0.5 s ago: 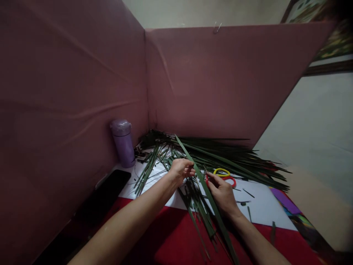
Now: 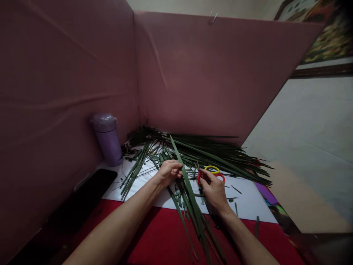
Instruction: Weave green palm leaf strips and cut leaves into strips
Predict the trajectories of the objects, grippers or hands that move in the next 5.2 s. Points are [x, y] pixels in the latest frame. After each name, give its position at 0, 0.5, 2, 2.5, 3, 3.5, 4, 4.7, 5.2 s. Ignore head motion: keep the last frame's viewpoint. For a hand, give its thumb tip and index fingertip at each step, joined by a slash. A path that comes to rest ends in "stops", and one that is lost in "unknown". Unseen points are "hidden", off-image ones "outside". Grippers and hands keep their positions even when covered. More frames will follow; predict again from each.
green palm leaf strip: [186, 178] [186, 178] [191, 173] [185, 163] [187, 162] [190, 163] [189, 160] [184, 164] [183, 160]
small red-handled scissors: [200, 177] [198, 177] [190, 184] stops
left hand: [183, 165]/[181, 166] [181, 164]/[179, 164] [190, 172]/[186, 173] [188, 172]/[187, 172] [188, 171]/[187, 172] [191, 174]/[192, 175] [194, 172]/[192, 175] [188, 166]/[184, 169] [189, 165]/[186, 168]
right hand: [201, 177]/[198, 168] [200, 177]/[197, 168] [196, 177]/[193, 182] [190, 181]/[192, 189] [191, 180]/[193, 188] [192, 178]/[194, 187] [192, 178]/[193, 187] [190, 182]/[187, 183] [193, 180]/[191, 181]

